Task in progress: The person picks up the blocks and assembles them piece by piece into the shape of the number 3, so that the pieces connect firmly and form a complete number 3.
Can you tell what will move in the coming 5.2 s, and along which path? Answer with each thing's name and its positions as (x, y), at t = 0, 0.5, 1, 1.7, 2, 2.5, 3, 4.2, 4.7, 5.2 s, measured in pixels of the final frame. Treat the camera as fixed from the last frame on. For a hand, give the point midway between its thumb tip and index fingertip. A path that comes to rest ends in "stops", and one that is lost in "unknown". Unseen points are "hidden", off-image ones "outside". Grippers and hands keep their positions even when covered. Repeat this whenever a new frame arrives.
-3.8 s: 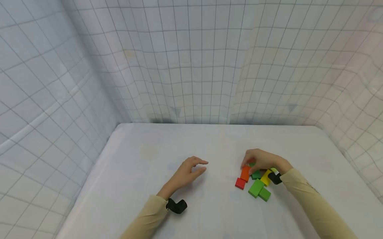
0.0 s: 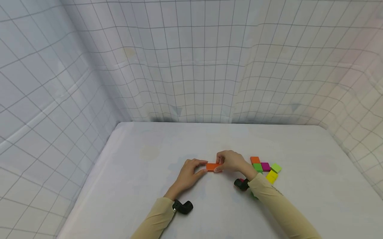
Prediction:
red square block: (242, 185) (242, 185) (242, 185) (242, 185) (243, 184) (242, 182) (236, 175) (226, 170) stops
right hand: (210, 168) (210, 169) (212, 166) (234, 180) (236, 185) (236, 184) (230, 177) (219, 171) stops

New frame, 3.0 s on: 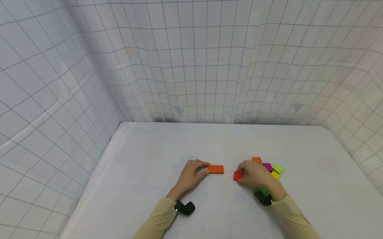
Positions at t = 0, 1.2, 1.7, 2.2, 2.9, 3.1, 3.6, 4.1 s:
red square block: (238, 176) (228, 170) stops
right hand: (232, 178) (221, 171) (220, 171) (220, 171) (220, 172) (221, 171) (240, 161) (252, 161)

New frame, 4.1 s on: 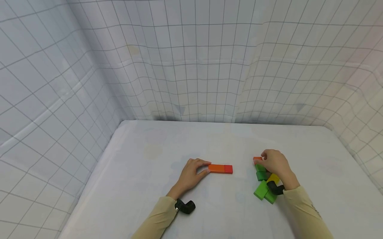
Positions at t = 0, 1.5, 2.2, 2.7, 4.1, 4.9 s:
orange square block: (258, 160) (245, 157) (239, 157) (239, 157) (231, 161) (231, 161)
right hand: (252, 160) (239, 158) (233, 157) (233, 157) (224, 160) (225, 161)

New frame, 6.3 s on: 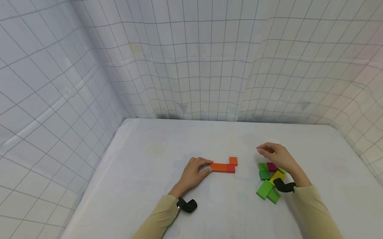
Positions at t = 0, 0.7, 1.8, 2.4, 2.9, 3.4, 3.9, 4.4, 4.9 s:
green square block: (263, 167) (262, 166) (259, 166) (253, 168) (249, 174) (241, 181) (237, 179) stops
right hand: (251, 151) (258, 167) (251, 166) (245, 169) (244, 176) (235, 182) (232, 180) stops

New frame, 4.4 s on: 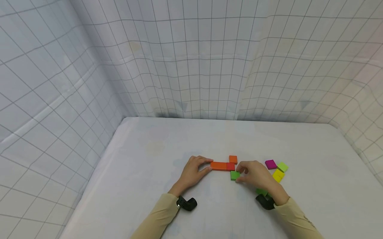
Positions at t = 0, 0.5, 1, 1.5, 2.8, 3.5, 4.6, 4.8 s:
dark green square block: hidden hidden hidden hidden hidden (263, 174) (250, 177) (249, 178)
right hand: (230, 177) (229, 176) (229, 176) (230, 176) (239, 167) (257, 172) (244, 179) (242, 181)

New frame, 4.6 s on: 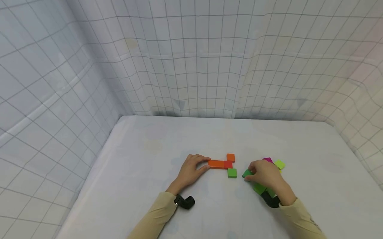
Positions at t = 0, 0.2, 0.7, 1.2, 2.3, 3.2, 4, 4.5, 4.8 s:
dark green square block: (247, 175) (246, 176) (245, 184) (237, 186) (233, 183) stops
right hand: (241, 177) (239, 179) (239, 187) (231, 189) (229, 187) (244, 173) (253, 182) (246, 185) (248, 192)

